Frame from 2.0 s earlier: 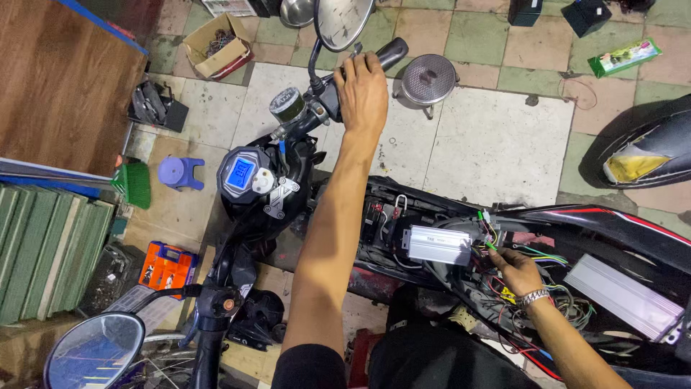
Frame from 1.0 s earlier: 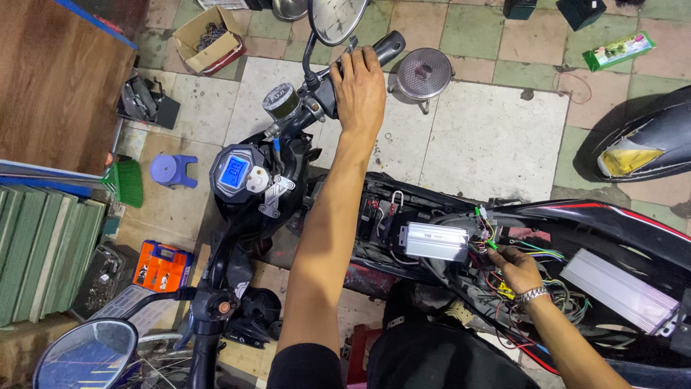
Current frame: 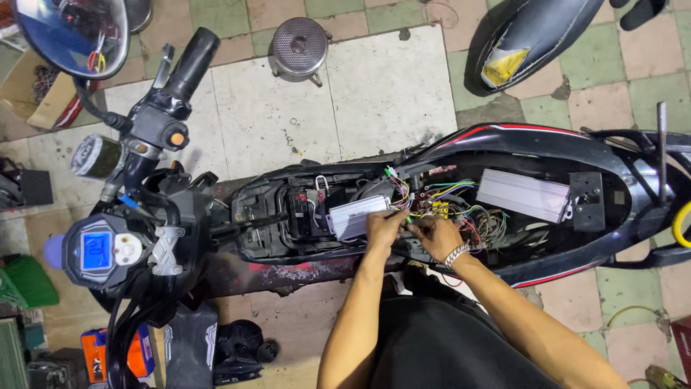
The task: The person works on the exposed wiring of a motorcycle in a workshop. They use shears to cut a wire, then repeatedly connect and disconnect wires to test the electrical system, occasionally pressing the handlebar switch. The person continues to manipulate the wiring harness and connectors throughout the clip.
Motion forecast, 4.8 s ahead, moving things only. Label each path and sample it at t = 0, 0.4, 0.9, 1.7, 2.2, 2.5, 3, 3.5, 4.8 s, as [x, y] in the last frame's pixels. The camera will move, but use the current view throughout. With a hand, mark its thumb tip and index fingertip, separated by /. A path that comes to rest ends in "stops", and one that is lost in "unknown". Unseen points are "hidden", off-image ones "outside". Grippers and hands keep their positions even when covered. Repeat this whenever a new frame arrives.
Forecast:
wire with green connector: [410, 218] [392, 165] [395, 166] [406, 216] stops
thin blue wire with metal tip: [417, 223] [426, 218] [434, 211] [415, 221] stops
left hand: [404, 210]/[403, 216] [392, 184]/[385, 180] [393, 174]/[391, 173] [400, 207]/[401, 206] [406, 208]/[404, 207] [406, 208]/[404, 207] [408, 210]/[405, 208] [384, 188]/[380, 191] [225, 47]/[222, 53]
right hand: [411, 227]/[416, 224] [424, 219]/[427, 212] [432, 214]/[432, 210] [418, 226]/[421, 224] stops

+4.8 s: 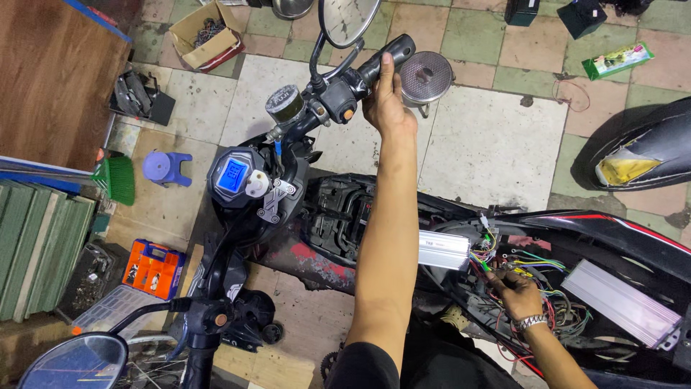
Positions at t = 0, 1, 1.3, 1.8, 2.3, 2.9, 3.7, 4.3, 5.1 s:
wire with green connector: [486, 268] [491, 270] [502, 286] [492, 291] [485, 252] [476, 209] stops
thin blue wire with metal tip: [492, 274] [500, 278] [510, 295] [503, 302] [507, 308] [502, 315] [529, 327] [531, 331] [543, 314]
left hand: [386, 61]/[377, 65] [496, 243]/[494, 248] [506, 282]/[503, 293] [501, 282]/[500, 286] [495, 270]/[492, 271] [496, 314]/[491, 313] [479, 291]/[467, 293] [530, 327]/[525, 323] [477, 282]/[472, 282]
right hand: [490, 277]/[492, 277] [497, 280]/[499, 284] [510, 298]/[509, 298] [505, 307]/[506, 306] [511, 318]/[510, 317] [505, 323]/[507, 320] [530, 334]/[531, 332] [534, 341]/[533, 336] [554, 327]/[553, 321]

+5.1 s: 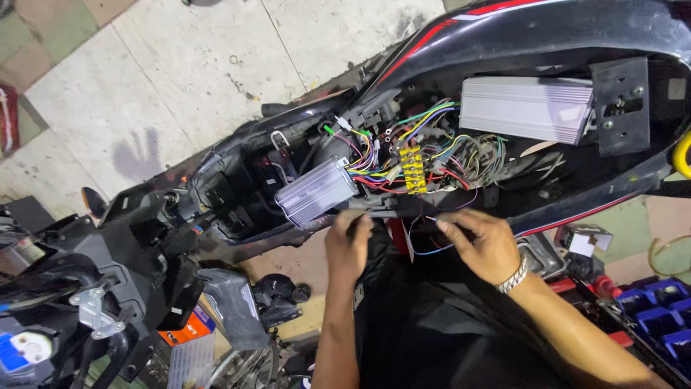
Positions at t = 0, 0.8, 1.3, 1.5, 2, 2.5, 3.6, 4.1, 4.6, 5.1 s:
thin blue wire with metal tip: [430, 219] [420, 196] [417, 185] [416, 182] [415, 179] [419, 179] [434, 180] stops
left hand: [366, 220]/[365, 220] [405, 202]/[408, 187] [406, 200]/[409, 186] [406, 201]/[408, 186] [407, 198]/[409, 185] [410, 200]/[412, 190] [33, 108]/outside [31, 124]/outside stops
right hand: [443, 228]/[443, 219] [426, 194]/[430, 193] [416, 180]/[421, 174] [414, 177]/[420, 171] [413, 173]/[423, 171] [415, 175]/[422, 174] [427, 180]/[446, 181] stops

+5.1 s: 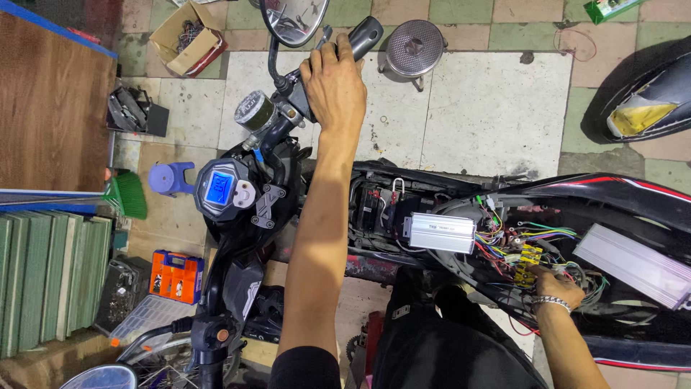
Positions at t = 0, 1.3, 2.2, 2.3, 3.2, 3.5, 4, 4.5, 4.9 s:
wire with green connector: [479, 200] [479, 200] [479, 200] [479, 200] [479, 200] [479, 195] [492, 211] [511, 242] [508, 242]
thin blue wire with metal tip: [533, 270] [540, 271] [519, 288] [514, 284] [535, 293] [535, 293] [536, 282] [533, 255] [534, 253]
left hand: [360, 62]/[339, 34] [411, 99]/[395, 71] [523, 284]/[520, 279] [515, 283]/[511, 278] [490, 214]/[488, 204] [494, 204]/[486, 196] [510, 217]/[508, 207] [517, 235]/[527, 227] [514, 237]/[520, 228]
right hand: [527, 267]/[542, 276] [537, 266]/[548, 271] [521, 291]/[520, 287] [517, 290]/[516, 284] [538, 300]/[537, 297] [538, 301]/[537, 297] [541, 290]/[537, 286] [534, 261]/[537, 257] [537, 257]/[539, 253]

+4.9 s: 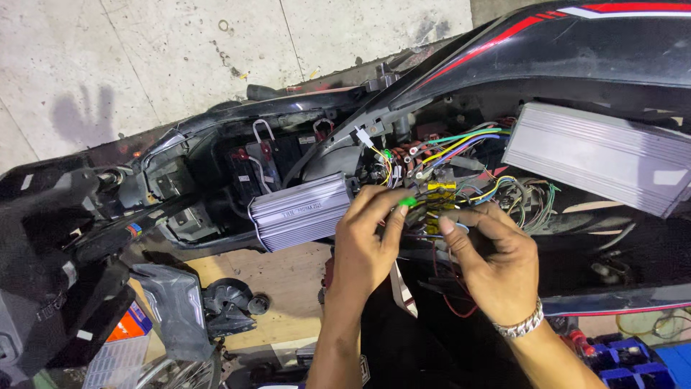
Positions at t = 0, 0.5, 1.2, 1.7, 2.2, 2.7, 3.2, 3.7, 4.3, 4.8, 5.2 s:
wire with green connector: [407, 202] [359, 213] [380, 202] [375, 207] [369, 208] [374, 208] [370, 202] [384, 194] [386, 194] [385, 194] [403, 191]
thin blue wire with metal tip: [441, 218] [478, 215] [408, 216] [404, 216] [379, 208] [380, 207] [384, 203] [394, 193] [392, 191] [391, 191] [412, 187]
left hand: [402, 205]/[405, 188] [373, 214]/[360, 196] [384, 216]/[379, 191] [384, 212]/[385, 196] [361, 210]/[361, 202] [369, 213]/[365, 202] [373, 206]/[371, 193] [382, 199]/[379, 182] [383, 198]/[379, 184] [382, 198]/[376, 186] [350, 213]/[335, 190]
right hand: [445, 224]/[447, 215] [485, 222]/[485, 215] [417, 226]/[419, 212] [407, 225]/[405, 209] [384, 212]/[382, 207] [384, 212]/[383, 204] [389, 207]/[383, 191] [401, 200]/[400, 186] [393, 200]/[389, 187] [394, 197]/[392, 188] [412, 189]/[413, 183]

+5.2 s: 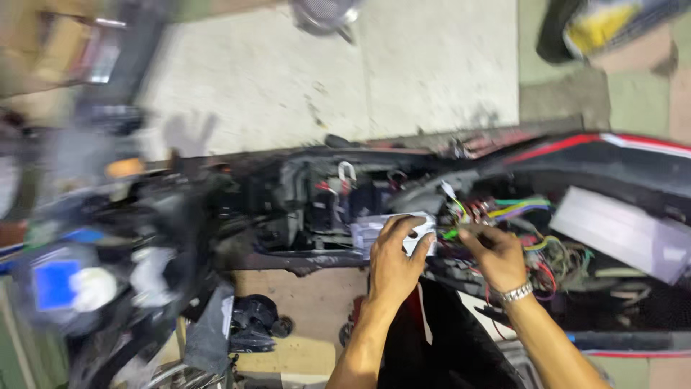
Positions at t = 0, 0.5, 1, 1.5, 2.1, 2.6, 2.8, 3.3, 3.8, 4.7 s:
wire with green connector: [451, 233] [456, 233] [456, 228] [458, 227] [459, 229] [459, 228] [459, 227] [466, 233] [442, 249] hidden
thin blue wire with metal tip: [461, 231] [464, 231] [464, 226] [467, 225] [468, 226] [467, 225] [467, 225] [475, 233] [453, 249] [475, 245]
left hand: [429, 234]/[420, 215] [233, 52]/[177, 11] [216, 54]/[185, 19] [214, 58]/[180, 24] [215, 60]/[181, 23] [213, 59]/[180, 25] [214, 58]/[181, 24] [235, 67]/[203, 31] [451, 256]/[451, 240] [419, 217]/[411, 202]
right hand: [462, 233]/[461, 229] [464, 233]/[467, 229] [463, 228]/[466, 224] [467, 226]/[470, 222] [468, 227]/[470, 223] [468, 226]/[471, 221] [468, 225]/[471, 219] [476, 236]/[479, 236] [455, 255]/[457, 247] [476, 247]/[474, 243]

